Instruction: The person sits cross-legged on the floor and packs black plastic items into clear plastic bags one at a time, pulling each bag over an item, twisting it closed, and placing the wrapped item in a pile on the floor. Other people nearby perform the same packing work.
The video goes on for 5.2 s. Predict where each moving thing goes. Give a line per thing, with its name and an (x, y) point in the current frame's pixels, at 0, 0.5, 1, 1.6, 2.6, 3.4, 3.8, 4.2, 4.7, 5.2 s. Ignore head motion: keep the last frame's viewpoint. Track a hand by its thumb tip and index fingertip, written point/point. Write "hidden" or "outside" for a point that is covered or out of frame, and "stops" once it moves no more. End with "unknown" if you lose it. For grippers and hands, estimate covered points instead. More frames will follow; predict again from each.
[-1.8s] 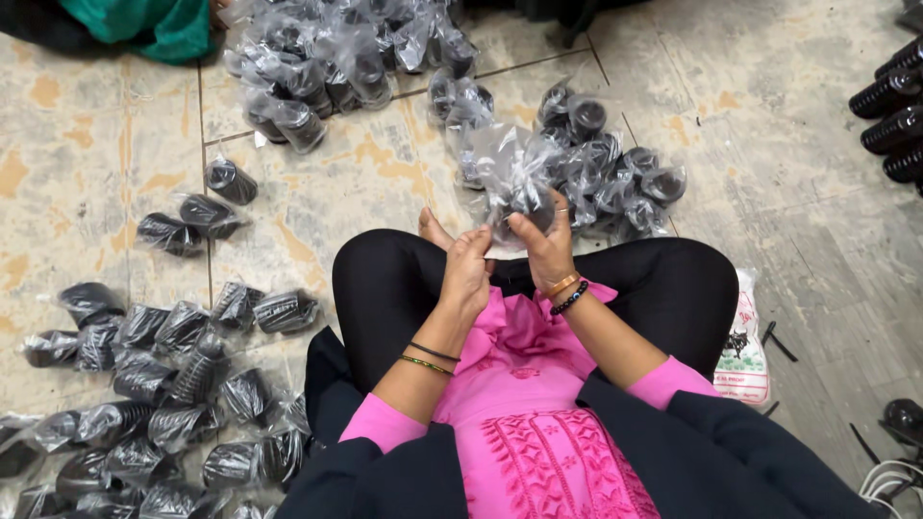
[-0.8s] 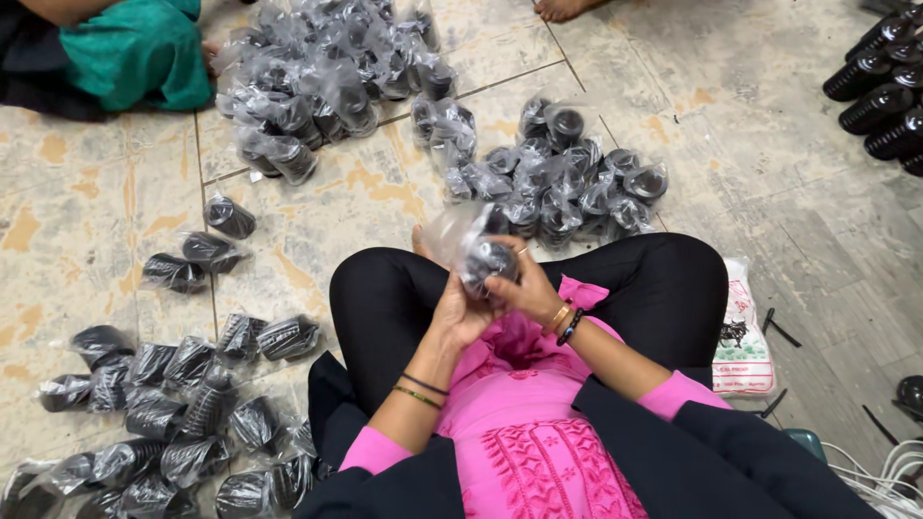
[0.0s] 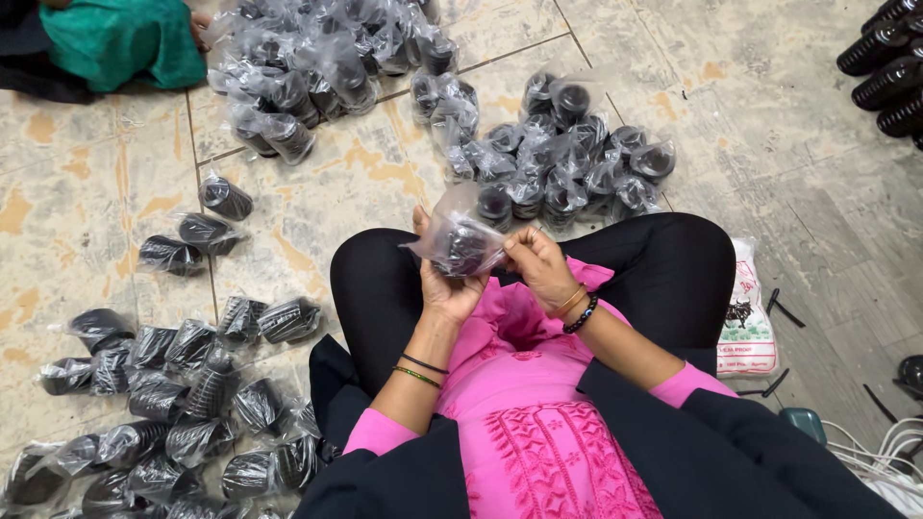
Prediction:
bagged stack of black plastic cups: (461, 245) (471, 262) (519, 286) (524, 336) (522, 347) (509, 297) (510, 318) (515, 320) (531, 322) (520, 314)
left hand: (418, 223)/(458, 217) (449, 236)/(476, 238) (489, 283)/(487, 264) (501, 305)/(504, 312) (496, 326)/(483, 319) (487, 296)/(471, 293) (494, 308)/(478, 308) (487, 311)/(473, 328) (518, 294)/(505, 303) (515, 286)/(496, 299)
right hand: (510, 243)/(509, 246) (512, 264)/(508, 266) (531, 259)/(530, 258) (524, 285)/(522, 292) (518, 334)/(517, 321) (546, 288)/(539, 280) (556, 303)/(558, 294) (559, 293)/(560, 285) (532, 296)/(534, 287) (518, 304)/(515, 279)

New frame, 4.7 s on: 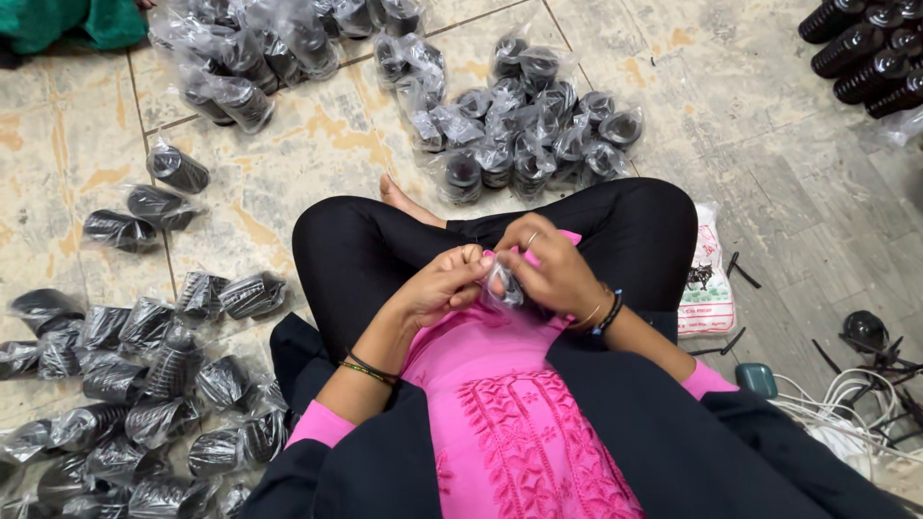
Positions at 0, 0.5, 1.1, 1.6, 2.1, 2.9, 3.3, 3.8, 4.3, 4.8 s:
bagged stack of black plastic cups: (500, 291) (489, 284) (487, 267) (485, 263) (468, 249) (466, 263) (488, 285) (484, 259) (486, 295) (473, 246)
left hand: (487, 264)/(474, 273) (484, 256)/(465, 270) (477, 260)/(465, 267) (484, 268)/(476, 275) (468, 247)/(457, 256) (460, 261)/(457, 261) (483, 263)/(485, 263) (477, 258)/(474, 254) (482, 264)/(486, 252) (461, 239)/(470, 237)
right hand: (501, 265)/(502, 256) (488, 274)/(485, 249) (489, 269)/(497, 265) (496, 263)/(499, 262) (486, 258)/(486, 242) (494, 253)/(498, 252) (493, 254)/(493, 250) (486, 258)/(488, 251) (488, 262)/(488, 260) (482, 248)/(482, 238)

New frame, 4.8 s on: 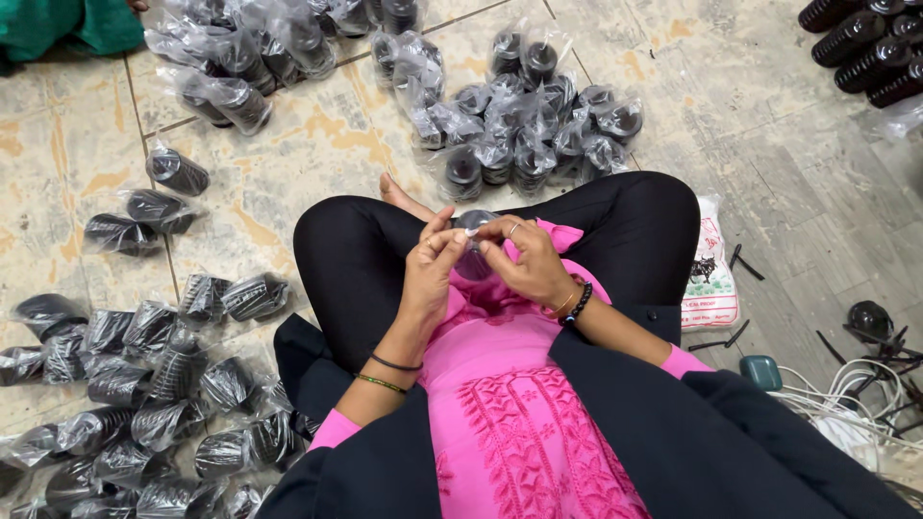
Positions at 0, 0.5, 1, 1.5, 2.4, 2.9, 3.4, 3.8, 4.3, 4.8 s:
bagged stack of black plastic cups: (473, 245) (400, 263) (250, 342) stops
bagged stack of black plastic cups: (463, 173) (463, 173) (463, 173) (458, 183) (480, 279) (479, 302) (475, 279) (485, 295) (488, 299) (483, 288)
left hand: (461, 238)/(470, 236) (365, 278)/(359, 277) (412, 196)/(407, 185) (442, 179)/(447, 188) (460, 210)/(450, 224) (442, 291)/(427, 281) (451, 277)/(430, 276) (466, 265)/(458, 267) (494, 272)/(495, 252) (468, 261)/(469, 258)
right hand: (482, 246)/(482, 236) (455, 259)/(461, 255) (477, 172)/(479, 184) (471, 151)/(454, 168) (488, 249)/(459, 246) (528, 297)/(529, 293) (527, 248)/(527, 245) (502, 297)/(503, 282) (491, 305)/(493, 298) (485, 298)/(484, 283)

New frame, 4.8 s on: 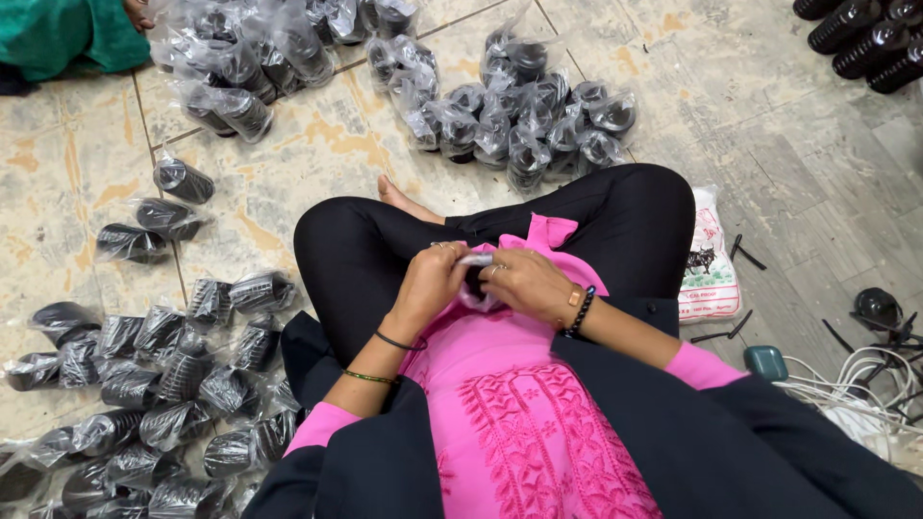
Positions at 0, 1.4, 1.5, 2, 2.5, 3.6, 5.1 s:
bagged stack of black plastic cups: (479, 284) (464, 257) (475, 258) (485, 263) (495, 284) (493, 281) (484, 252)
left hand: (466, 260)/(467, 257) (425, 255)/(433, 245) (428, 263)/(432, 251) (450, 262)/(432, 269) (483, 246)/(473, 256) (482, 256)/(471, 262) (464, 244)/(454, 253)
right hand: (484, 296)/(483, 282) (497, 272)/(488, 259) (505, 268)/(501, 259) (536, 247)/(536, 239) (494, 261)/(493, 253) (491, 254)/(492, 252) (496, 231)/(501, 231)

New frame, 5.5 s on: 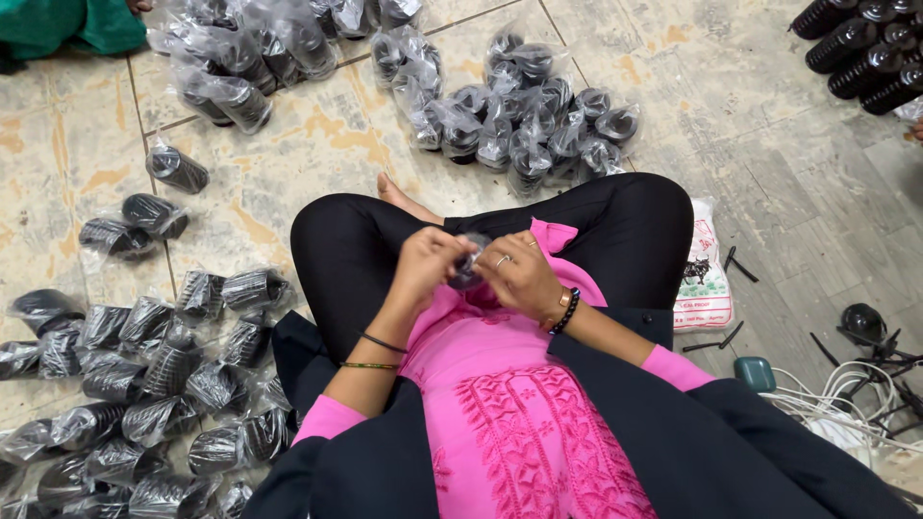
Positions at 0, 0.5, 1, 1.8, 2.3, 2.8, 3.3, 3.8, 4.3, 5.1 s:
bagged stack of black plastic cups: (467, 262) (467, 245) (471, 253) (468, 259) (480, 253) (464, 251) (217, 372) (243, 381) stops
bagged stack of black plastic cups: (528, 167) (528, 167) (528, 167) (528, 167) (528, 167) (528, 167) (528, 167) (505, 169) (490, 180) (484, 239)
left hand: (465, 241)/(461, 251) (486, 247)/(478, 253) (474, 251)/(469, 252) (470, 245)/(463, 250) (468, 242)/(458, 246) (447, 241)/(440, 249) (223, 354)/(202, 359) (459, 182)/(460, 190) (462, 177)/(464, 190) (422, 199)/(434, 200)
right hand: (483, 263)/(489, 259) (494, 252)/(487, 233) (484, 254)/(487, 248) (483, 260)/(483, 252) (480, 247)/(482, 240) (469, 239)/(476, 236) (512, 182)/(545, 181) (485, 185)/(516, 160) (485, 178)/(487, 178) (494, 269)/(468, 226)

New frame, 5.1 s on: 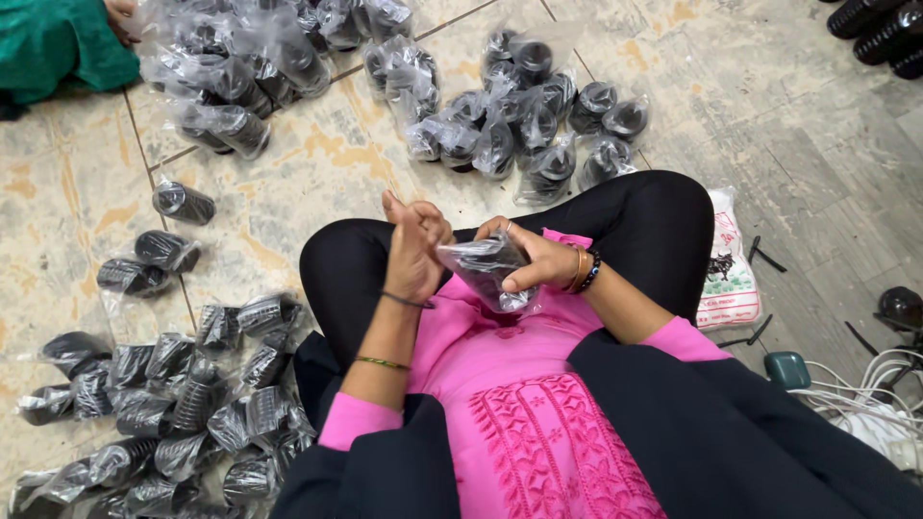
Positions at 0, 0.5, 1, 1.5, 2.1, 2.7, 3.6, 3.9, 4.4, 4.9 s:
bagged stack of black plastic cups: (495, 271) (484, 334) (486, 341) (494, 311) (479, 304) (513, 333) (503, 313) (500, 316) (493, 324) (496, 282)
left hand: (427, 219)/(440, 218) (489, 277)/(489, 274) (437, 323)/(435, 318) (457, 310)/(442, 308) (453, 263)/(441, 280) (504, 290)/(492, 296) (487, 284)/(482, 291) (486, 291)/(480, 293) (487, 291)/(478, 294) (494, 274)/(485, 277)
right hand: (507, 285)/(477, 240) (510, 296)/(493, 261) (504, 342)/(504, 334) (543, 280)/(537, 269) (526, 296)/(519, 286) (513, 277)/(512, 271) (497, 291)/(496, 282) (496, 290)/(499, 280) (499, 300)/(502, 298) (503, 275)/(506, 267)

